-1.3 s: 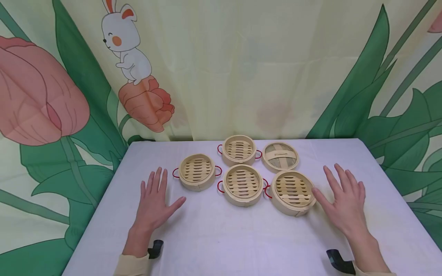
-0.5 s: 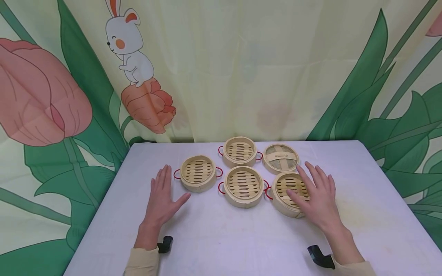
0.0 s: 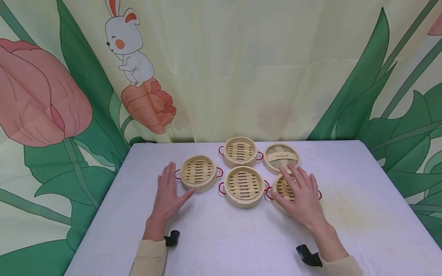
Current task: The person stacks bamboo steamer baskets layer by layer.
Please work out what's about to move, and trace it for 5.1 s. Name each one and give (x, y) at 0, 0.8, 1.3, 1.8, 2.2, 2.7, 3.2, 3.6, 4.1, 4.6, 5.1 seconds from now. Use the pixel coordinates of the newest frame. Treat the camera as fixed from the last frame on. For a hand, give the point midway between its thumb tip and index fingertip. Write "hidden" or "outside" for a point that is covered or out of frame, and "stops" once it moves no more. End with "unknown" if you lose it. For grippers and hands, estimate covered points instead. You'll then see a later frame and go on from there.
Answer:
bamboo steamer basket with red handles: (244, 186) (244, 186) (244, 186) (243, 186) (242, 186) (242, 186) (239, 185) (239, 183) (236, 178) (230, 171) (221, 166)
right hand: (279, 182) (256, 189) (250, 194) (251, 198) (253, 203) (252, 202) (247, 200) (247, 199) (244, 195) (236, 190) (228, 184)

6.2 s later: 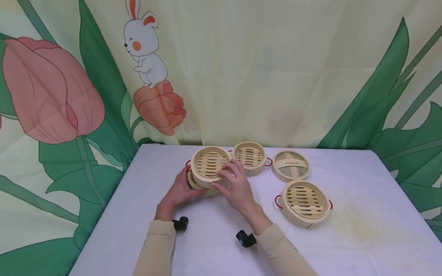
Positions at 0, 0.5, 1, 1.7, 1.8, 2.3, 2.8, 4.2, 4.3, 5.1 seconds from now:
left hand: (202, 179) (204, 178) (203, 178) (203, 177) (202, 178) (193, 171) (198, 168) stops
right hand: (216, 181) (211, 180) (208, 181) (209, 181) (211, 179) (235, 176) (270, 178) (321, 206) (319, 209) (315, 216)

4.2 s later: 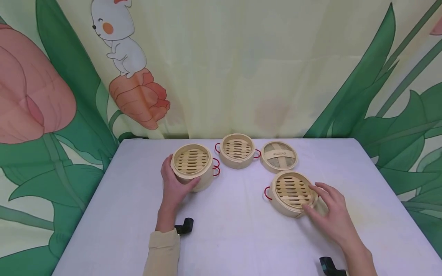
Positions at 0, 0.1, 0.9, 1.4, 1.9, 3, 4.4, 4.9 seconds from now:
bamboo steamer basket with red handles: (294, 193) (294, 193) (292, 193) (292, 193) (292, 194) (290, 179) (251, 157) (235, 150)
right hand: (309, 197) (307, 200) (303, 207) (305, 212) (306, 213) (302, 201) (261, 177) (243, 169)

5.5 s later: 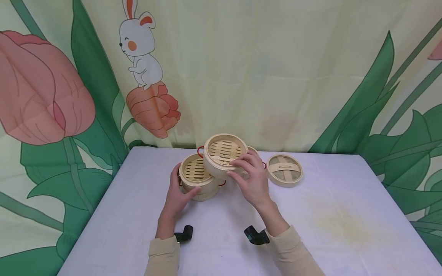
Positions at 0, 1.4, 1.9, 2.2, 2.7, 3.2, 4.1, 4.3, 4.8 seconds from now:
bamboo steamer basket with red handles: (225, 155) (200, 158) (197, 161) stops
bamboo steamer basket with red handles: (253, 156) (253, 156) (253, 156) (253, 156) (253, 156) (253, 156) (244, 162) stops
right hand: (231, 170) (203, 169) (199, 173) (199, 175) (220, 163) (249, 159) (250, 170) stops

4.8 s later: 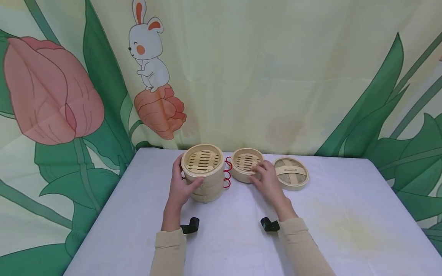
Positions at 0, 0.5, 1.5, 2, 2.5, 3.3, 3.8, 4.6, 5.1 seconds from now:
bamboo steamer basket with red handles: (247, 164) (253, 153) (254, 146) (253, 144) (249, 140) (230, 137) (219, 139) (205, 147) (201, 151)
right hand: (253, 175) (258, 166) (259, 159) (258, 156) (253, 153) (235, 150) (225, 151) (210, 159) (205, 163)

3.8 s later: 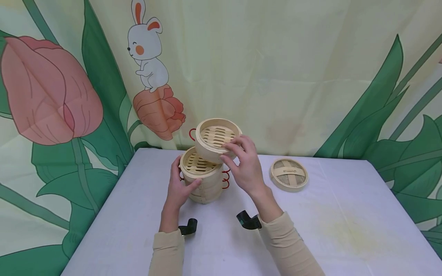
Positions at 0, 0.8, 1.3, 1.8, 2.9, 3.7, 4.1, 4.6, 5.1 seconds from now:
bamboo steamer basket with red handles: (218, 140) (203, 148) (200, 152) stops
left hand: (193, 166) (193, 166) (192, 167) (193, 166) (193, 167) (180, 160) (184, 154) (187, 152) (190, 152)
right hand: (223, 152) (209, 160) (204, 164) (201, 166) (210, 159) (277, 155) (289, 161) (294, 162) (289, 169)

